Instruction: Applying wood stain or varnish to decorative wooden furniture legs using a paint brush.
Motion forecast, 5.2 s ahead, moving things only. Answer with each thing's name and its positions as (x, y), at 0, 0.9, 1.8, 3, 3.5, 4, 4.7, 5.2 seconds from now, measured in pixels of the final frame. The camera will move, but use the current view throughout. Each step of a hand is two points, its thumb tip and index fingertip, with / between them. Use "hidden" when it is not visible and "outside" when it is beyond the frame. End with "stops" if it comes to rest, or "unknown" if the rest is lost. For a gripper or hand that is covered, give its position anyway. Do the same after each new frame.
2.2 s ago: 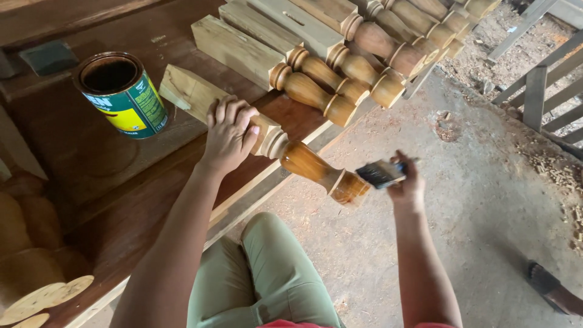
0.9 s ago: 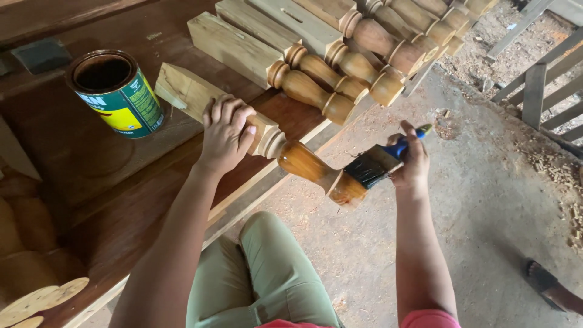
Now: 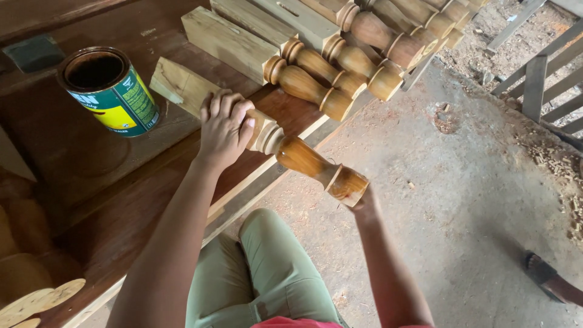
turned wooden furniture leg: (261, 133) (263, 127) (263, 126) (264, 125) (271, 121) stops
blue-handled paint brush: hidden (433, 179) (410, 152) (322, 246) (386, 199) (426, 133) (339, 228) (392, 184)
left hand: (251, 119)/(249, 105) (267, 103)/(261, 105) (266, 103)/(261, 104) (267, 108)/(260, 102) (282, 98)/(258, 110) (279, 98)/(269, 102) (280, 96)/(273, 98) (282, 96)/(263, 107)
right hand: (356, 172)/(347, 173) (468, 181)/(462, 177) (433, 127)/(439, 118) (315, 269)/(319, 258) (389, 196)/(397, 188) (439, 121)/(454, 110) (336, 234)/(338, 227) (397, 199)/(390, 195)

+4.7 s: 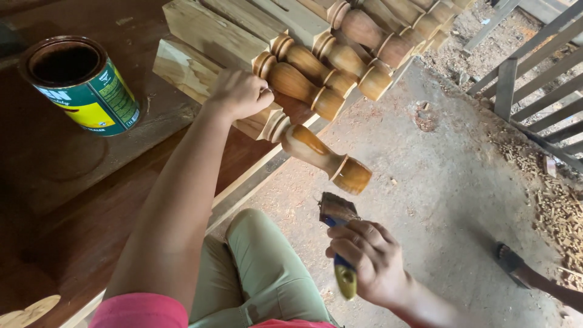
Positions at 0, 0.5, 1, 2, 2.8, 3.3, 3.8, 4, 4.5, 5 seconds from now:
turned wooden furniture leg: (264, 118) (265, 120) (266, 117) (265, 118) (267, 118) (265, 117) (263, 120) (261, 124) (256, 125) (254, 131)
blue-handled paint brush: (340, 235) (392, 189) (331, 229) (395, 191) (346, 222) (382, 174) (375, 147) (381, 131) (382, 117) (380, 129)
left hand: (271, 95)/(263, 96) (274, 94)/(253, 106) (276, 89)/(250, 103) (277, 89)/(254, 103) (276, 92)/(255, 103) (274, 93)/(259, 101) (266, 99)/(260, 98) (260, 103)/(257, 101) (252, 107)/(249, 100) (237, 143)/(261, 103)
right hand: (335, 241)/(340, 234) (397, 204)/(390, 200) (320, 248)/(321, 239) (378, 198)/(407, 198) (331, 236)/(334, 234) (380, 176)/(386, 168) (383, 130)/(389, 119) (385, 114)/(393, 106) (390, 97)/(396, 91) (395, 103)/(396, 98)

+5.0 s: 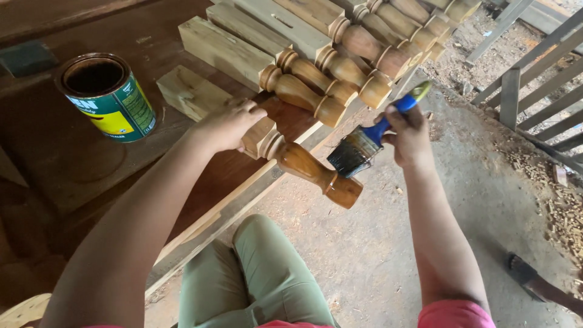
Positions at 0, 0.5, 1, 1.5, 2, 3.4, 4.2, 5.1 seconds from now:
turned wooden furniture leg: (258, 137) (246, 147) (247, 147) (248, 149) (257, 133) (247, 141) stops
blue-handled paint brush: (376, 133) (368, 147) (360, 159) (369, 155) (421, 146) (308, 168) (285, 142) (338, 125)
left hand: (241, 148)/(264, 111) (230, 144)/(237, 129) (231, 145)/(241, 130) (231, 148)/(239, 130) (232, 132)/(249, 113) (223, 125)/(243, 108) (227, 125)/(242, 108) (221, 128)/(239, 109)
right hand: (389, 108)/(390, 104) (383, 122)/(384, 121) (376, 140)/(379, 131) (385, 137)/(388, 130) (452, 140)/(455, 138) (324, 175)/(325, 171) (280, 126)/(283, 123) (353, 106)/(362, 97)

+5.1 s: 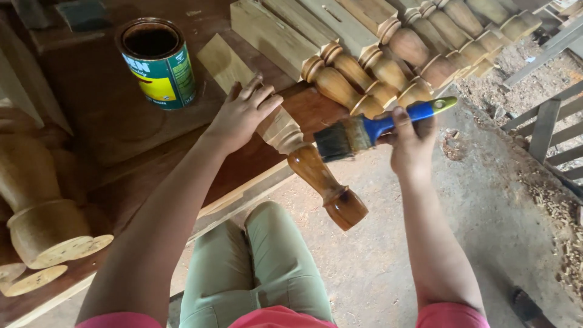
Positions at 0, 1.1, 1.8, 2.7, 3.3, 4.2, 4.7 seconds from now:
blue-handled paint brush: (377, 128) (381, 166) (392, 162) (383, 136) (369, 173) (378, 131) (368, 153)
left hand: (257, 113)/(279, 96) (255, 114)/(268, 100) (240, 121)/(266, 101) (249, 111)/(284, 97) (265, 103)/(271, 90) (262, 108)/(265, 91) (262, 108)/(266, 90)
right hand: (398, 110)/(407, 103) (392, 147)/(411, 148) (403, 137)/(418, 142) (398, 130)/(407, 125) (376, 172)/(394, 165) (374, 122)/(399, 108) (364, 145)/(383, 129)

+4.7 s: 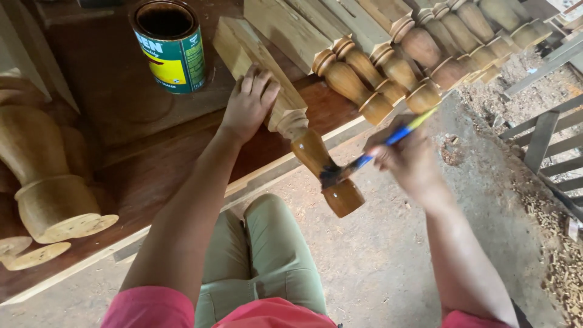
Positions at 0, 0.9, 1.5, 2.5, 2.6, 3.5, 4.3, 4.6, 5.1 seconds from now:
turned wooden furniture leg: (287, 111) (287, 111) (287, 113) (286, 114) (287, 113) (298, 100) (300, 102) (305, 100) (306, 97)
blue-handled paint brush: (378, 149) (385, 117) (393, 137) (368, 131) (381, 125) (386, 114) (351, 196) (390, 147) (359, 179)
left hand: (271, 99)/(276, 81) (273, 101)/(279, 84) (270, 99)/(277, 82) (270, 100)/(276, 84) (269, 100)/(276, 84) (287, 80)/(301, 74) (294, 89)/(304, 73) (293, 87)/(309, 72) (312, 79)/(296, 79)
right hand: (375, 141)/(395, 126) (378, 92)/(407, 76) (409, 112)/(418, 111) (386, 107)/(397, 109) (396, 104)/(410, 105) (387, 106)/(416, 94) (343, 195)/(348, 194) (391, 145)/(404, 142) (345, 183)/(361, 183)

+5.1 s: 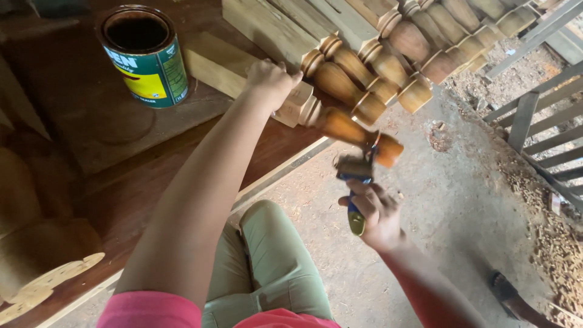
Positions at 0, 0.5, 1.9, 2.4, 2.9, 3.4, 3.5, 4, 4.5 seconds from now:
blue-handled paint brush: (356, 189) (368, 182) (366, 157) (369, 160) (429, 183) (454, 180) (442, 179) (425, 186) (400, 198)
left hand: (298, 84)/(282, 84) (289, 86)/(295, 77) (280, 91)/(280, 78) (281, 90)/(282, 76) (280, 87)/(285, 77) (281, 83)/(287, 77) stops
right hand: (341, 193)/(359, 194) (360, 186)/(382, 200) (352, 168)/(356, 167) (351, 168)/(353, 166) (431, 187)/(440, 192) (481, 192)/(483, 195) (472, 190)/(470, 194) (456, 198)/(455, 197) (417, 204)/(415, 201)

